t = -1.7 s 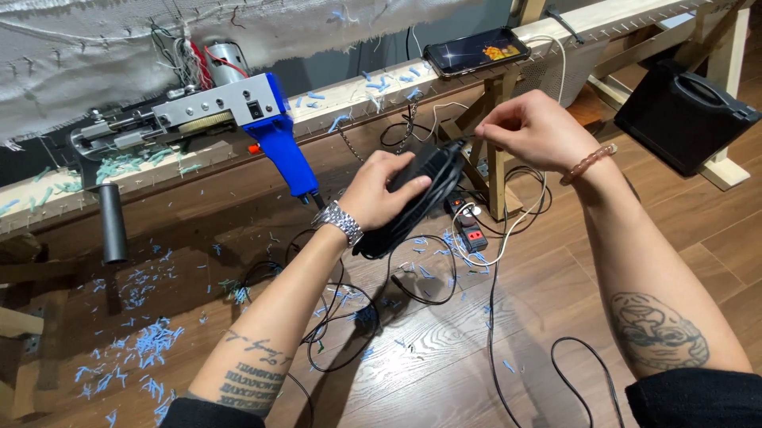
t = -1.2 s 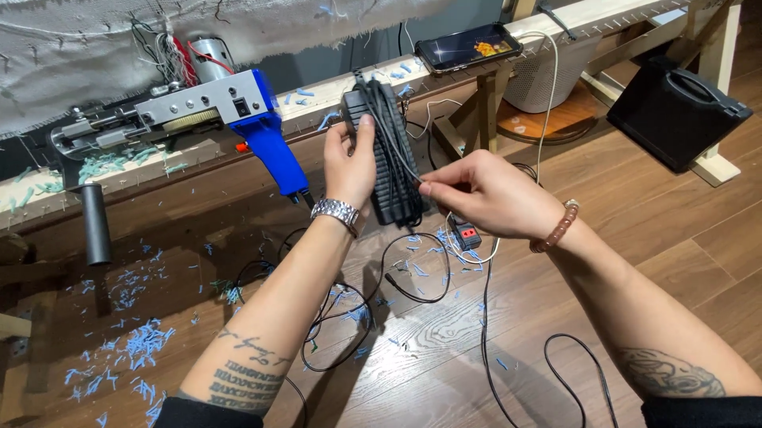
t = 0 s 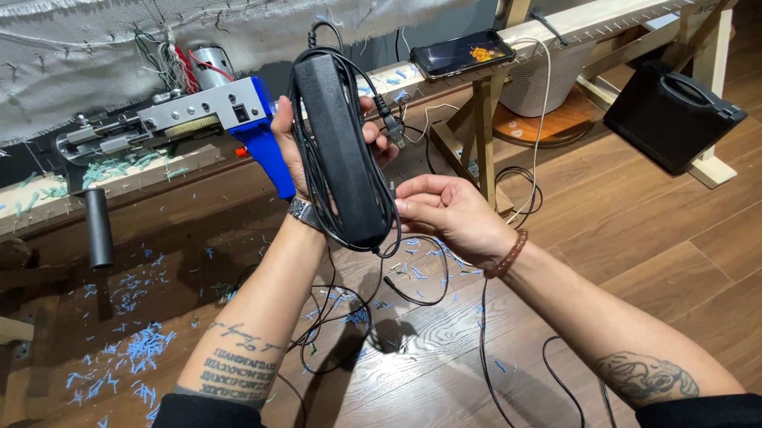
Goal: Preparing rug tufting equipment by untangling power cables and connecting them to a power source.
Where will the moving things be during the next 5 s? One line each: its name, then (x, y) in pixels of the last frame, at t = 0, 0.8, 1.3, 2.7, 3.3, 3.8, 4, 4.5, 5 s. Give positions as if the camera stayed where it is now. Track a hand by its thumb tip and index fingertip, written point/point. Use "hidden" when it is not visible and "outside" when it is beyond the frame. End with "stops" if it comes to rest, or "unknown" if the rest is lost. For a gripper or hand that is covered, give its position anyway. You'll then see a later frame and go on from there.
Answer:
black power adapter with wrapped cord: (342, 149) (357, 154) (378, 155) (385, 157) (360, 144) (366, 141) (364, 144) (374, 142) (404, 148)
left hand: (285, 101)/(371, 102) (306, 103)/(371, 105) (328, 105)/(386, 106) (331, 107)/(404, 125) (318, 104)/(389, 117) (321, 99)/(393, 110) (321, 102)/(394, 112) (332, 99)/(404, 108) (362, 103)/(431, 111)
right hand: (396, 208)/(392, 195) (398, 208)/(393, 188) (423, 207)/(413, 175) (429, 231)/(418, 209) (426, 204)/(420, 192) (427, 200)/(426, 173) (427, 206)/(423, 176) (440, 190)/(436, 160) (478, 156)/(462, 139)

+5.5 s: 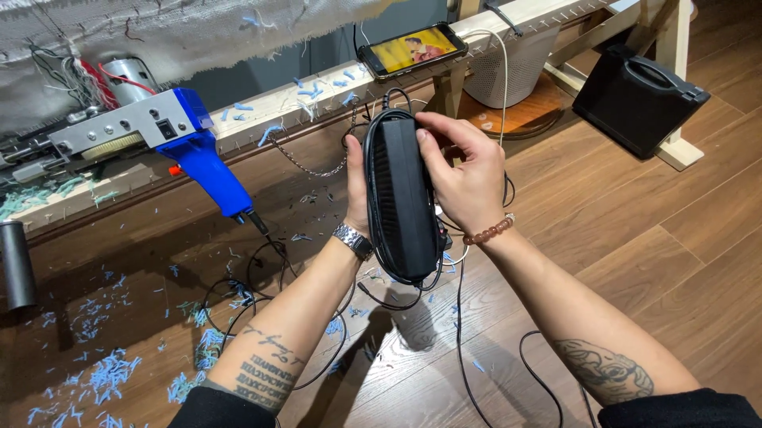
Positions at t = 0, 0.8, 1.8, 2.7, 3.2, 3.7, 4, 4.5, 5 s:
black power adapter with wrapped cord: (404, 196) (380, 194) (370, 185) (400, 196) (388, 190) (391, 189) (391, 193) (397, 197) (402, 198)
left hand: (350, 138)/(422, 145) (354, 143)/(389, 165) (348, 150)/(394, 170) (371, 139)/(418, 153) (359, 136)/(400, 150) (359, 137)/(400, 151) (357, 142)/(405, 156) (362, 146)/(404, 157) (368, 151)/(412, 161)
right hand: (422, 133)/(416, 114) (416, 157)/(413, 129) (408, 150)/(397, 136) (420, 139)/(425, 141) (413, 171)/(408, 162) (418, 174)/(418, 162) (416, 179)/(414, 170) (419, 176)/(408, 185) (424, 179)/(421, 188)

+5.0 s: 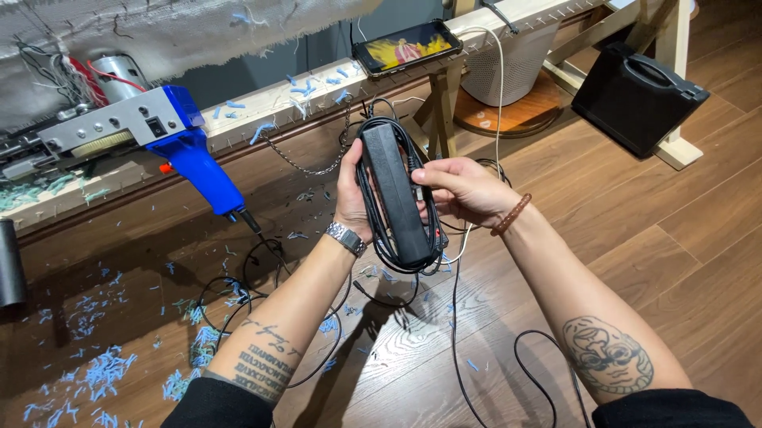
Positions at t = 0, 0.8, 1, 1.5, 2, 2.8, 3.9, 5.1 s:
black power adapter with wrapped cord: (395, 194) (373, 170) (372, 170) (359, 163) (346, 156) (354, 160) (364, 158) (366, 157)
left hand: (360, 146)/(404, 157) (332, 135)/(365, 132) (332, 134)/(364, 131) (318, 125)/(350, 122) (296, 123)/(332, 116) (306, 119)/(344, 123) (318, 117)/(354, 108) (314, 113)/(363, 118)
right hand: (417, 175)/(415, 184) (427, 215)/(424, 199) (427, 215)/(424, 204) (426, 197)/(422, 193) (404, 227)/(398, 216) (410, 213)/(406, 202) (411, 214)/(409, 205) (417, 208)/(419, 199)

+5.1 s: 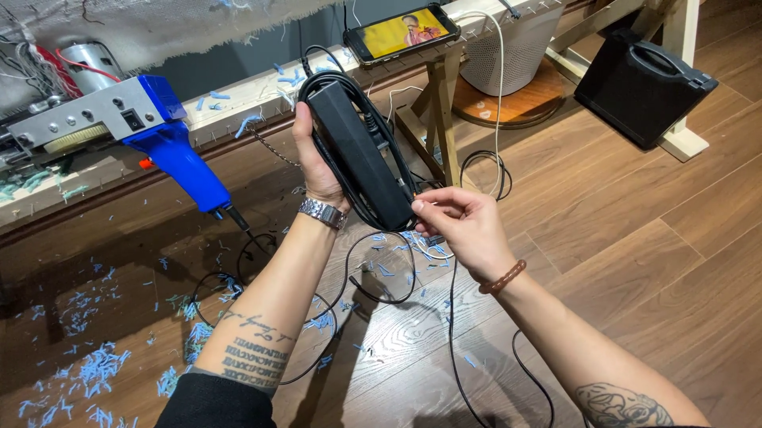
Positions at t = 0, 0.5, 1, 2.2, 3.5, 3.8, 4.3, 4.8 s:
black power adapter with wrapped cord: (360, 153) (386, 166) (384, 161) (372, 151) (445, 183) (497, 170) (565, 118) (548, 91)
left hand: (304, 106)/(356, 112) (337, 115)/(391, 129) (334, 120)/(371, 113) (319, 108)/(362, 102) (395, 147)/(434, 150) (450, 126)/(454, 160) (519, 147)/(506, 157) (552, 118)/(516, 128)
right hand: (414, 206)/(416, 197) (418, 210)/(412, 189) (459, 170)/(458, 162) (437, 210)/(429, 206) (459, 185)/(459, 175) (505, 170)/(499, 168) (576, 125)/(575, 115) (560, 91)/(548, 91)

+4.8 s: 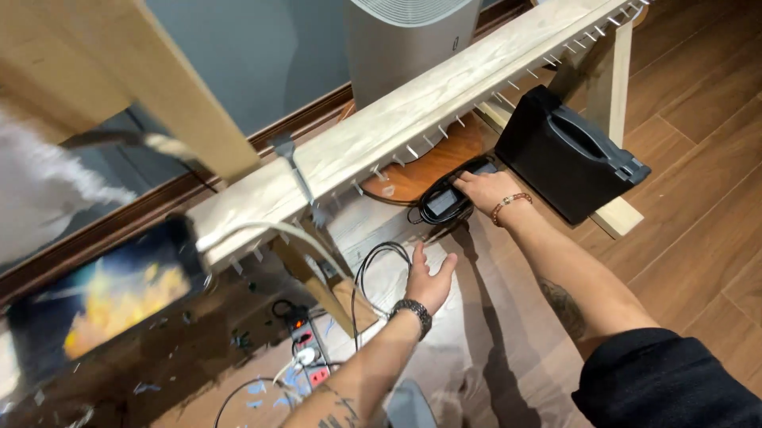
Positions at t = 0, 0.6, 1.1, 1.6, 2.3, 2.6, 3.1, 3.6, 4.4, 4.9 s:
black power adapter with wrapped cord: (457, 193) (440, 182) (442, 156) stops
left hand: (455, 255)/(420, 245) (432, 225)/(407, 235) (432, 244)/(410, 240) (363, 332)/(368, 320) (262, 355)/(259, 340) (263, 381)/(260, 366) outside outside outside outside
right hand: (472, 189)/(459, 185) (448, 172)/(450, 178) (429, 200)/(430, 180) (374, 241)/(367, 244) (286, 316)/(303, 323) (259, 339)/(272, 348) (215, 412)/(228, 413) outside outside outside

